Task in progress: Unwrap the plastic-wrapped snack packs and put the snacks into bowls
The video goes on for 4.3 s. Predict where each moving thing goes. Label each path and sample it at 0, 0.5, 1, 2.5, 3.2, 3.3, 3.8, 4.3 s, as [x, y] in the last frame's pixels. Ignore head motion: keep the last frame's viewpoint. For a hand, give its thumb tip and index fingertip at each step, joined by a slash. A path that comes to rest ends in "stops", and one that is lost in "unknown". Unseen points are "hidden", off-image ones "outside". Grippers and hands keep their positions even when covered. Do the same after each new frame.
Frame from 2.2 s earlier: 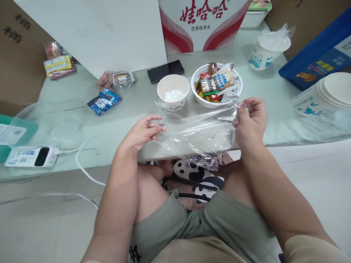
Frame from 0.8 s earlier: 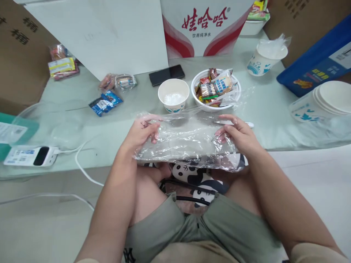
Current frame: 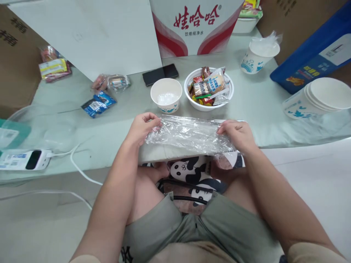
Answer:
clear plastic wrap: [188, 134] [184, 144] [172, 141] [177, 137] [183, 134] [181, 133] [183, 134] hidden
left hand: [163, 120]/[157, 121] [159, 133]/[165, 115] [148, 128]/[147, 114] [171, 134]/[166, 119] [166, 127]/[168, 133] [171, 130]/[169, 130] [188, 138]/[186, 129] [163, 92]/[163, 87]
right hand: [219, 123]/[219, 133] [216, 128]/[217, 116] [176, 135]/[179, 140] [185, 136]/[190, 124] [198, 128]/[195, 130] [195, 124]/[194, 132] [184, 137]/[186, 136] [190, 128]/[188, 129]

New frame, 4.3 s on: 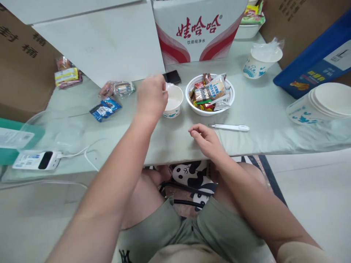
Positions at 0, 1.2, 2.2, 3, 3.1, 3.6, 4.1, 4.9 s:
blue snack packets: [105, 109] [105, 109] [139, 125] [175, 139] [175, 142] [188, 155] [185, 136] [177, 128]
clear plastic wrap: [105, 109] [105, 109] [142, 126] [176, 140] [176, 141] [190, 160] [186, 140] [178, 129]
white utility knife: [231, 128] [231, 128] [231, 128] [224, 128] [224, 128] [206, 139] [209, 134] [192, 145]
left hand: [165, 98]/[164, 93] [138, 143]/[139, 137] [134, 123]/[131, 118] [171, 149]/[166, 121] [177, 149]/[170, 125] [188, 160]/[189, 134] [191, 146]/[180, 127] [184, 142]/[170, 123]
right hand: [190, 133]/[188, 134] [178, 137]/[175, 139] [180, 143]/[177, 145] [231, 132]/[231, 125] [229, 133]/[229, 130] [197, 151]/[195, 139] [192, 144]/[198, 140] [189, 149]/[192, 154]

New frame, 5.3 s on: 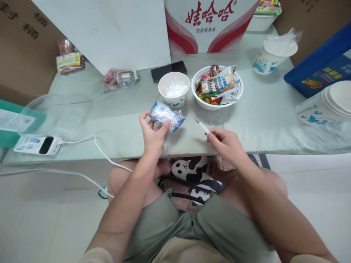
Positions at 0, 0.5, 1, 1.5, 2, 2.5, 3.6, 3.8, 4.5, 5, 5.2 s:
blue snack packets: [167, 117] [182, 131] [183, 132] [184, 129] [187, 128] [186, 140] [179, 140] [183, 142] [193, 136] [223, 100] [218, 57]
clear plastic wrap: [168, 117] [181, 130] [175, 129] [187, 129] [188, 129] [188, 150] [175, 140] [170, 144] [173, 145] [170, 148] [173, 146]
white utility knife: [206, 130] [238, 134] [231, 128] stops
left hand: [173, 120]/[153, 113] [182, 135]/[175, 119] [159, 122]/[157, 115] [160, 127]/[161, 117] [168, 131]/[167, 134] [173, 154]/[169, 157] [171, 124]/[166, 127] [167, 121]/[166, 125] [162, 139]/[164, 122] [154, 135]/[157, 133] [157, 132]/[159, 131]
right hand: [206, 135]/[204, 141] [215, 129]/[212, 121] [203, 132]/[196, 134] [221, 129]/[214, 124] [214, 132]/[210, 139] [206, 147]/[204, 152] [187, 147]/[177, 132] [188, 146]/[178, 129] [184, 147]/[192, 131] [206, 106]/[214, 89] [210, 73]/[208, 58]

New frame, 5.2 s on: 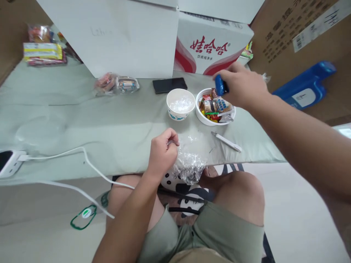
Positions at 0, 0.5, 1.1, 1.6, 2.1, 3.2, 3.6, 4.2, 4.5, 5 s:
blue snack packets: [221, 85] [205, 98] [215, 106] [209, 109] [210, 104] stops
clear plastic wrap: [189, 161] [190, 159] [190, 162] [194, 160] [184, 178] [202, 154] [195, 172] [206, 152] [204, 150] [197, 147]
left hand: [170, 146]/[176, 146] [172, 145]/[178, 146] [173, 147]/[179, 145] [176, 146]/[181, 145] [176, 152]/[173, 145] [178, 139]/[176, 140] [185, 146]/[181, 148] [190, 157]/[186, 153] [189, 146]/[179, 149] [167, 129]/[155, 134]
right hand: [216, 96]/[214, 84] [210, 97]/[204, 95] [221, 115]/[219, 104] [209, 115]/[204, 112] [210, 136]/[211, 118] [239, 140]/[243, 140] [210, 155]/[211, 142] [222, 132]/[222, 138] [228, 129]/[227, 137] [228, 129]/[229, 137]

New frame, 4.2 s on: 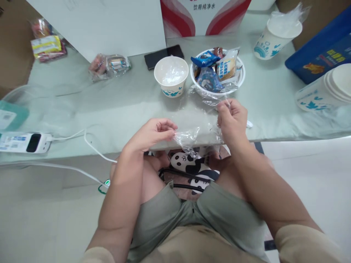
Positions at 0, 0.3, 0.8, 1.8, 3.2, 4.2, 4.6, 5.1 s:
clear plastic wrap: [199, 128] [195, 125] [186, 123] [182, 132] [192, 130] [181, 134] [181, 140] [184, 131]
left hand: [178, 134]/[176, 130] [173, 120]/[165, 126] [148, 104]/[138, 110] [155, 111]/[153, 109] [149, 114]/[145, 116] [154, 119]/[155, 109] [165, 139]/[169, 114] [182, 127]/[179, 115]
right hand: [218, 102]/[219, 111] [225, 98]/[226, 110] [225, 98]/[229, 109] [217, 115]/[224, 110] [242, 110]/[247, 116] [232, 120]/[223, 123] [188, 134]/[185, 120] [185, 122]/[199, 125]

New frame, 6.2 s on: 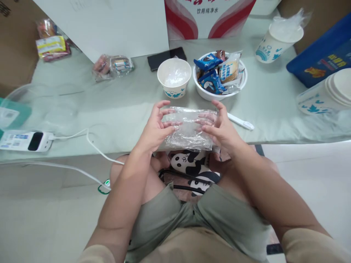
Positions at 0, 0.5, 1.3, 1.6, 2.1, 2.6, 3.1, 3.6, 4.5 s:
clear plastic wrap: [189, 129] [189, 129] [188, 121] [193, 129] [200, 107] hidden hidden hidden hidden
white utility knife: [239, 121] [239, 121] [239, 121] [239, 121] [239, 121] [239, 121] [239, 121] [233, 120] [223, 117]
plastic-wrapped small snack pack: [121, 66] [121, 66] [121, 66] [121, 66] [121, 66] [121, 66] [121, 66] [116, 68] [176, 124]
left hand: [181, 129]/[171, 104] [182, 127]/[182, 122] [169, 120]/[166, 112] [193, 127]/[193, 125] [171, 116]/[168, 113] [165, 116]/[163, 117] [154, 114]/[153, 116] [148, 114]/[146, 114] [183, 130]/[176, 118]
right hand: [198, 129]/[206, 109] [197, 123]/[197, 119] [197, 125]/[202, 124] [193, 124]/[190, 128] [198, 109]/[207, 111] [167, 81]/[170, 74] [158, 70]/[161, 76] [125, 79]/[111, 66] [214, 119]/[215, 117]

